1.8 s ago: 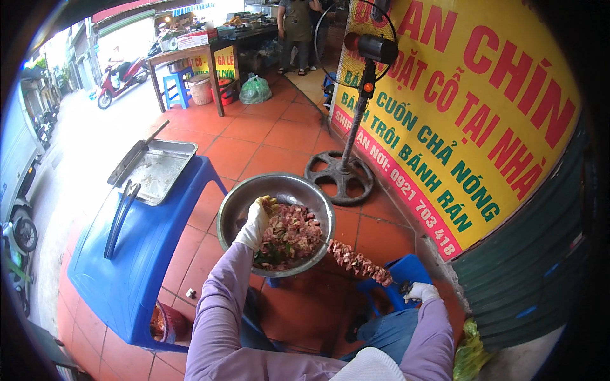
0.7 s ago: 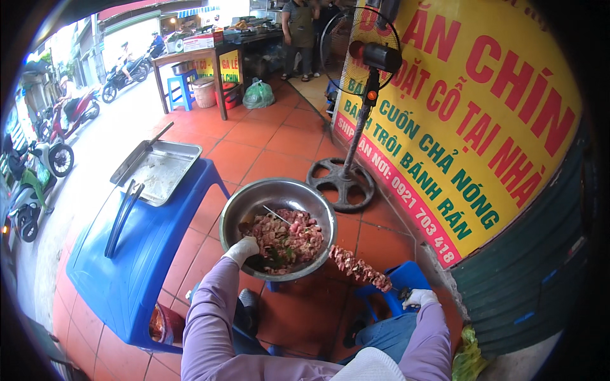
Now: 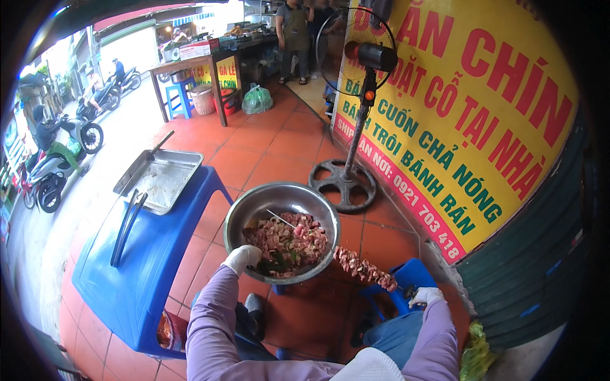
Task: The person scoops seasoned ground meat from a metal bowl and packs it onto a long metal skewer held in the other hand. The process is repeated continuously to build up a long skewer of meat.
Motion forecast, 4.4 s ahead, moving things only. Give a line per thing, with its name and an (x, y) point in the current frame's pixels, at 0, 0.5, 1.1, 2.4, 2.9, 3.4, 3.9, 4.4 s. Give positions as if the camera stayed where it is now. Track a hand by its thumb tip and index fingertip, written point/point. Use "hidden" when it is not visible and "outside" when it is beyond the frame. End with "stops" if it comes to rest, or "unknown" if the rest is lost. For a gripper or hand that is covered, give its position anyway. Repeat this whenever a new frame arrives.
piece of marinated meat with leaf: hidden hidden (251, 219) (265, 218) (260, 220) (261, 221) (261, 216) (254, 214)
left hand: (252, 266)/(252, 263) (249, 262)/(249, 259) (250, 213)/(252, 211) (270, 219)/(275, 217) (266, 220)/(271, 218) (266, 223)/(270, 220) (262, 220)/(265, 216) (256, 216)/(258, 209)

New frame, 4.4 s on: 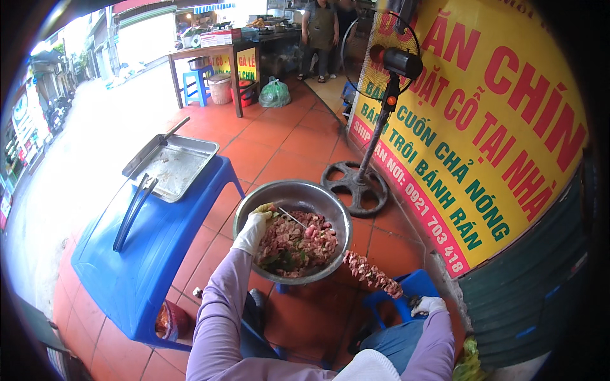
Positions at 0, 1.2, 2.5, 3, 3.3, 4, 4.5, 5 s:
piece of marinated meat with leaf: (268, 210) (284, 204) (276, 205) (281, 208) (292, 210) hidden hidden hidden
left hand: (270, 212)/(272, 205) (272, 199)/(278, 198) (281, 209)/(284, 204) (277, 202)/(279, 204) (287, 202)/(290, 204) (284, 234)/(280, 224) (270, 241)/(269, 235) (281, 241)/(284, 234)

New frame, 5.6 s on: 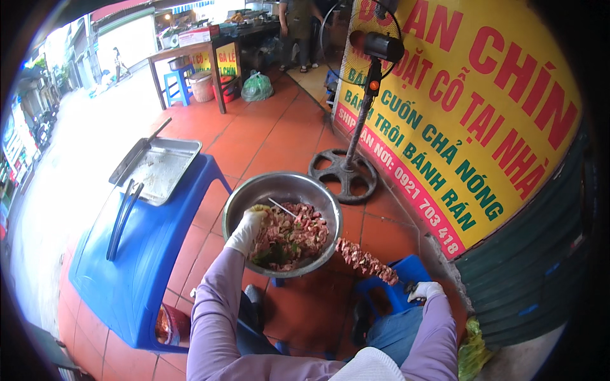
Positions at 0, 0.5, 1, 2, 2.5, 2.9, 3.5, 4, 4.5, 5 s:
long metal skewer loaded with meat: (353, 254) (360, 254) (357, 254) (360, 254) (357, 256) (356, 255) (349, 252) (360, 258) (332, 246) (351, 251)
piece of marinated meat: (260, 211) (262, 203) (265, 199) (273, 199) (276, 198) (274, 200) (284, 207) hidden hidden hidden
left hand: (271, 214)/(274, 210) (264, 202)/(269, 198) (265, 202)/(269, 195) (272, 198)/(277, 194) (275, 201)/(277, 195) (270, 194)/(274, 193) (287, 202)/(291, 203) (276, 231)/(271, 227) (248, 248)/(252, 245) (273, 218)/(275, 218)

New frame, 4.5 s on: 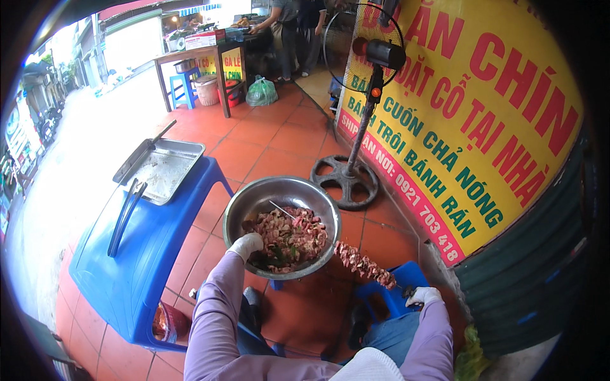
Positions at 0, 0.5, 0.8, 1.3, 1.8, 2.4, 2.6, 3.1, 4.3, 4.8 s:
long metal skewer loaded with meat: (351, 257) (368, 264) (366, 264) (371, 266) (373, 266) (374, 266) (372, 267) (374, 267) (370, 268) (363, 266)
piece of marinated meat: hidden (286, 219) (284, 216) (289, 211) (295, 206) (296, 204) (297, 206) (300, 202) (305, 212) hidden
left hand: (270, 252)/(275, 250) (296, 224)/(299, 225) (291, 217)/(292, 210) (291, 210)/(295, 207) (296, 207)/(293, 199) (298, 209)/(293, 195) (297, 209)/(295, 195) (299, 209)/(298, 192) (297, 203)/(298, 206) (301, 221)/(301, 216)

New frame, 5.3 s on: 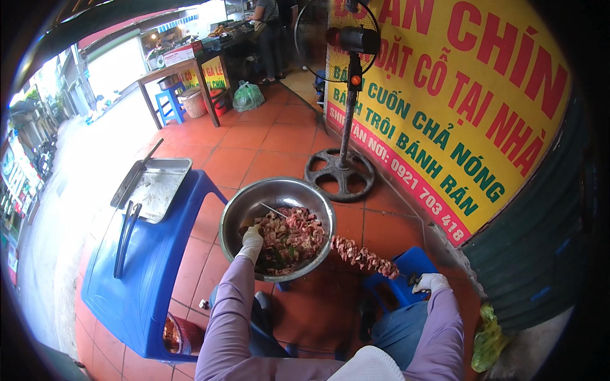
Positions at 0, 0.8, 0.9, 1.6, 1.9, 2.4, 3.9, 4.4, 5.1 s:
left hand: (258, 233)/(260, 228) (275, 235)/(275, 232) (275, 236)/(274, 233) (267, 217)/(270, 211) (263, 216)/(267, 214) (283, 219)/(282, 213) (298, 222)/(300, 214) (275, 236)/(272, 235) (271, 223)/(270, 223)

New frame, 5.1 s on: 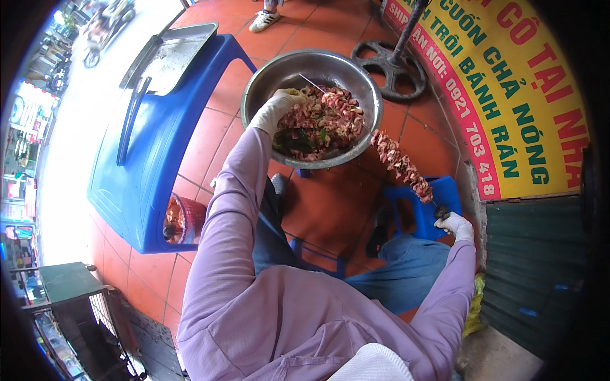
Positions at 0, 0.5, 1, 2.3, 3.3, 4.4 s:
piece of marinated meat: (298, 97) (290, 85) (293, 73) (310, 81) hidden hidden
left hand: (305, 99)/(305, 100) (288, 79)/(292, 77) (293, 70)/(293, 66) (296, 71)/(309, 73) (287, 68)/(296, 67) (297, 81)/(297, 72)

